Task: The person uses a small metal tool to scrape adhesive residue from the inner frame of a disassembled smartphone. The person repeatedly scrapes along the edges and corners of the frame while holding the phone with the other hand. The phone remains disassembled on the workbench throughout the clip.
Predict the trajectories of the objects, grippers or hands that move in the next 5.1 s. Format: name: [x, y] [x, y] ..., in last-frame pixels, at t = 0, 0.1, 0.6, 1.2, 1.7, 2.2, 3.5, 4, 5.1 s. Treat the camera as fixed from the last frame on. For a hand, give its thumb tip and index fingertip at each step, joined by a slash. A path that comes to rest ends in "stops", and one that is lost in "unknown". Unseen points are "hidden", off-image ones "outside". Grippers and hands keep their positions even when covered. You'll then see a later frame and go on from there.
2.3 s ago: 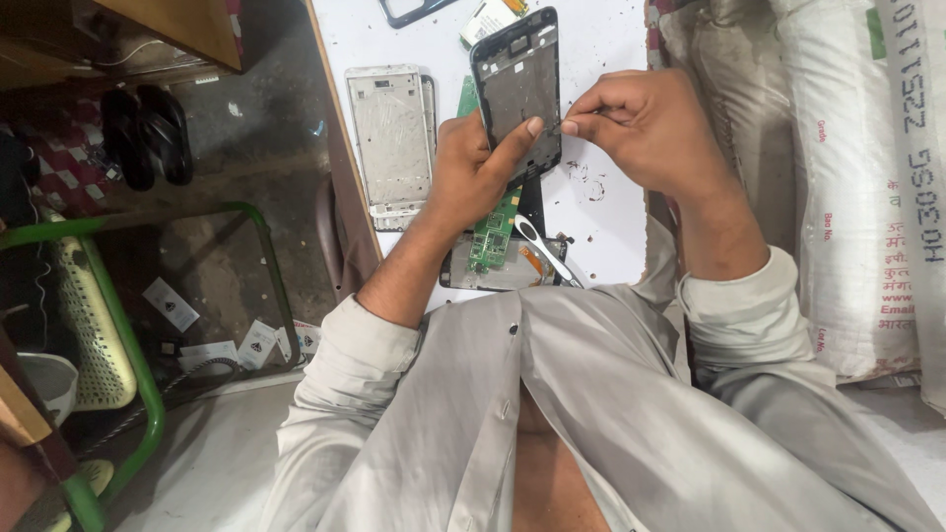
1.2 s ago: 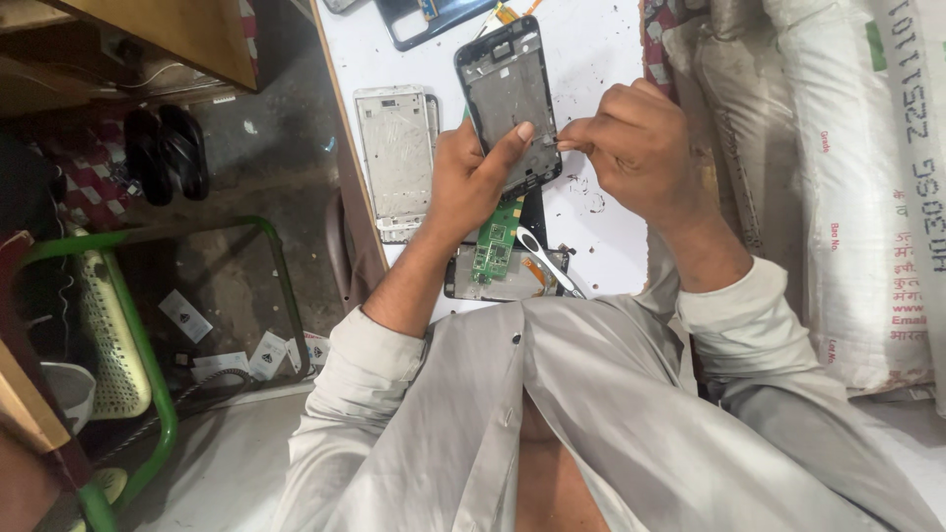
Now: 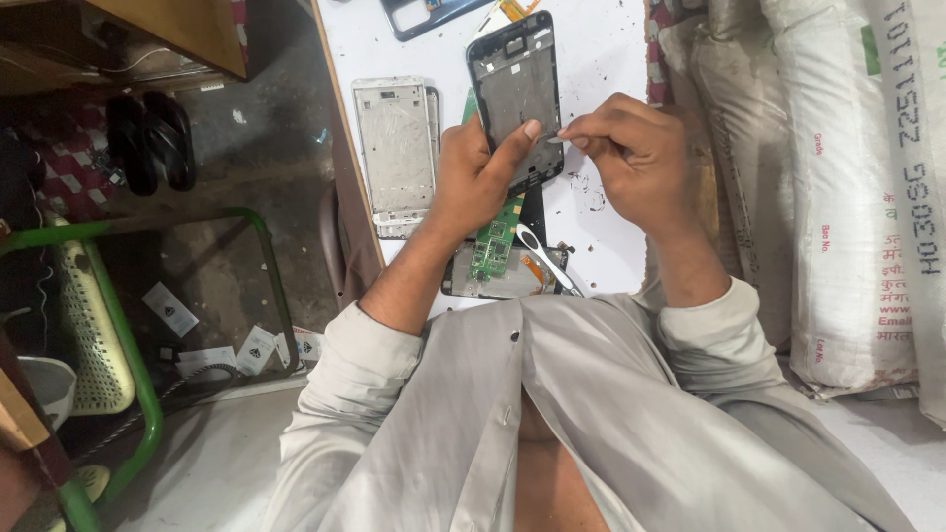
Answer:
right hand: [584, 135]/[565, 130] [584, 133]/[565, 130] [585, 123]/[580, 120] [589, 129]/[565, 127] [577, 128]/[573, 127] [581, 132]/[568, 126] [575, 126]/[576, 129] [568, 123]/[568, 131] [569, 137]/[572, 130]

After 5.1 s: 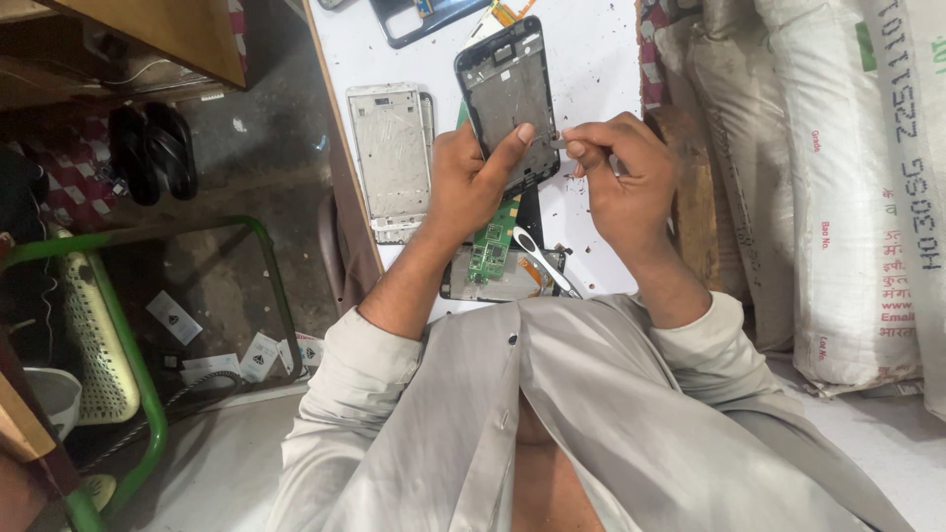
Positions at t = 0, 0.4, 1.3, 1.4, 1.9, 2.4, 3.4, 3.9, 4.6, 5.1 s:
small metal scraper blade: [559, 143] [556, 147] [550, 151] [546, 156] [553, 150] [580, 116] [564, 120] [547, 136] [582, 109] [567, 128]
left hand: [526, 130]/[520, 141] [528, 136]/[519, 145] [526, 137]/[518, 145] [526, 135]/[519, 141] [520, 130]/[515, 134] [502, 116]/[508, 123] [512, 110]/[509, 149] [508, 110]/[501, 153] [518, 118]/[509, 146] [515, 121]/[511, 149]
right hand: [567, 141]/[569, 134] [565, 143]/[565, 140] [575, 147]/[557, 145] [574, 149]/[556, 150] [561, 146]/[561, 146] [592, 129]/[589, 108] [574, 133]/[577, 124] [571, 140]/[573, 134] [591, 125]/[593, 112] [577, 133]/[578, 128]

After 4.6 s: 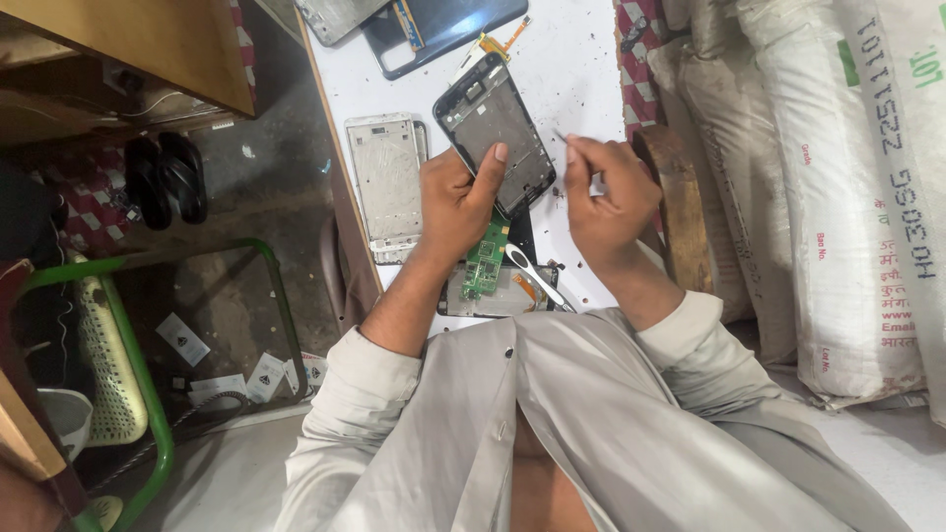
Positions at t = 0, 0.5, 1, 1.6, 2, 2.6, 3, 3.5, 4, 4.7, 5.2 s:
black smartphone frame: [497, 136] [494, 134] [484, 119] [525, 147] [552, 177] [555, 167] [536, 137] [537, 143] [540, 149] [546, 155] [549, 162]
small metal scraper blade: [560, 137] [546, 155] [566, 131] [598, 101] [612, 59] [612, 52] [558, 133] [531, 143] [532, 149] [548, 152] [547, 164]
left hand: [501, 147]/[495, 172] [498, 149]/[497, 175] [501, 150]/[500, 166] [539, 178]/[535, 165] [558, 253]/[572, 173] [523, 176]/[578, 142] [492, 139]/[545, 123] [507, 149]/[538, 128] [512, 158]/[542, 131] [523, 166]/[550, 139] [528, 169]/[555, 151]
right hand: [569, 151]/[570, 140] [556, 159]/[556, 155] [579, 144]/[577, 134] [620, 113]/[615, 105] [626, 78]/[631, 67] [631, 72]/[627, 62] [576, 146]/[580, 143] [542, 151]/[552, 141] [549, 153]/[550, 147] [565, 153]/[561, 151] [566, 161]/[559, 160]

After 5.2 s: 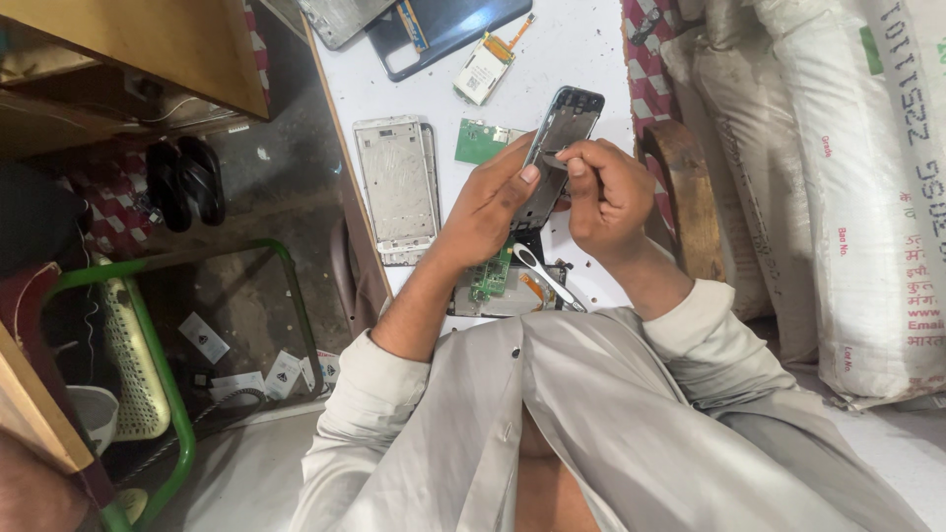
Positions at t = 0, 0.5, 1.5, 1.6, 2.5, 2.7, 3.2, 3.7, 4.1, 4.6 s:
black smartphone frame: [554, 160] [554, 164] [560, 163] [560, 164] [556, 155] [556, 157] [556, 161] [548, 153] [540, 148] [529, 142]
small metal scraper blade: [553, 161] [555, 164] [559, 165] [554, 170] [550, 165] [549, 167] [550, 167] [541, 164] [532, 170] [530, 167]
left hand: [533, 167]/[560, 148] [533, 170]/[559, 159] [536, 172]/[562, 161] [538, 172]/[564, 163] [531, 168]/[558, 165] [532, 166]/[559, 162] [531, 167]/[555, 163] [526, 164]/[553, 151] [511, 160]/[540, 141] [497, 150]/[525, 120]
right hand: [571, 158]/[564, 158] [573, 161]/[565, 161] [574, 165]/[567, 164] [574, 165]/[567, 164] [572, 159]/[564, 159] [570, 160]/[562, 162] [571, 161]/[565, 159] [560, 158]/[556, 155] [534, 171]/[543, 164] [539, 167]/[546, 163]

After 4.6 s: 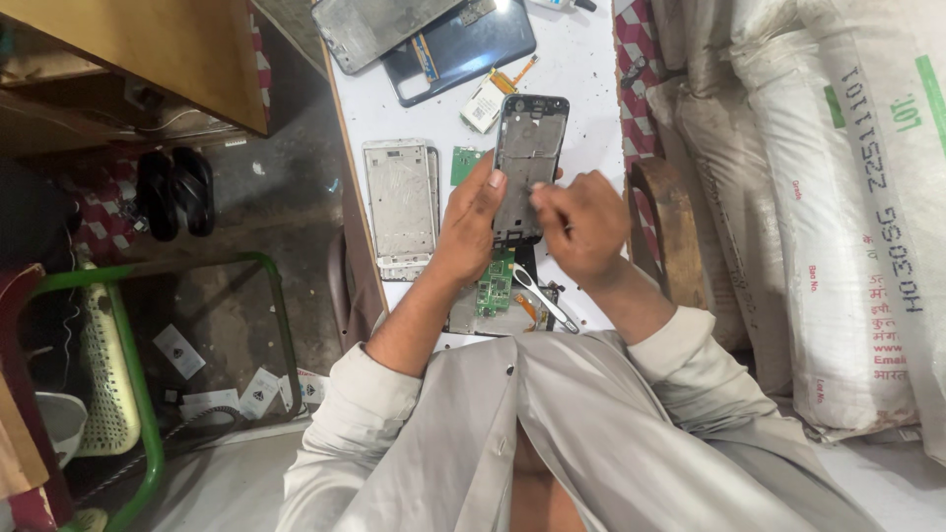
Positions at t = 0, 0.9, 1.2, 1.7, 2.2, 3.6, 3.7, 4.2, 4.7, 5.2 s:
small metal scraper blade: [526, 191] [512, 187] [512, 192] [517, 191] [516, 208] [530, 182] [538, 174] [532, 187] [526, 194] [534, 192]
left hand: [496, 173]/[523, 148] [495, 179]/[524, 157] [498, 180]/[526, 159] [496, 179]/[523, 160] [486, 181]/[517, 158] [499, 220]/[533, 176] [495, 202]/[534, 176] [492, 194]/[529, 183] [496, 195]/[526, 172] [508, 192]/[526, 155]
right hand: [535, 191]/[541, 188] [524, 197]/[522, 182] [526, 198]/[526, 191] [527, 200]/[527, 190] [523, 208]/[528, 208] [541, 191]/[541, 171] [544, 188]/[546, 169] [546, 192]/[544, 179] stops

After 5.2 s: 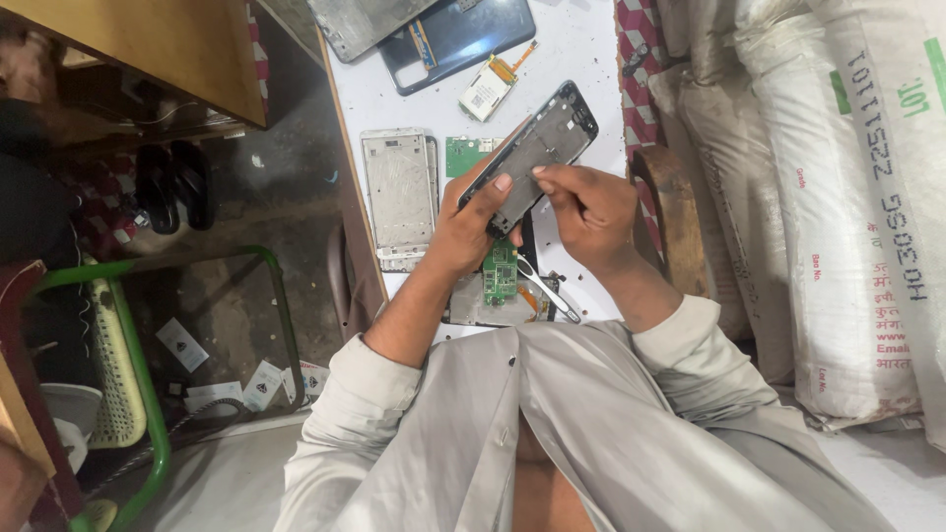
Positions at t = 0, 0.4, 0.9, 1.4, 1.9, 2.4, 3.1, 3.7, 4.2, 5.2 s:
black smartphone frame: [534, 158] [535, 157] [532, 152] [531, 157] [508, 150] [506, 157] [515, 160] [525, 156] stops
small metal scraper blade: [532, 177] [544, 163] [527, 176] [539, 164] [516, 162] [532, 160] [541, 159] [533, 175] [543, 167] [551, 166]
left hand: [507, 178]/[524, 141] [506, 179]/[522, 143] [504, 177]/[520, 141] [505, 178]/[523, 134] [480, 166]/[500, 110] [478, 173]/[500, 117] [488, 178]/[507, 118] [498, 176]/[514, 116] stops
right hand: [547, 177]/[545, 167] [553, 168]/[550, 158] [542, 174]/[539, 164] [548, 168]/[547, 158] [527, 170]/[524, 154] [538, 168]/[541, 157] [547, 171]/[548, 158] [543, 180]/[543, 169] [545, 177]/[544, 168] [555, 174]/[550, 167]

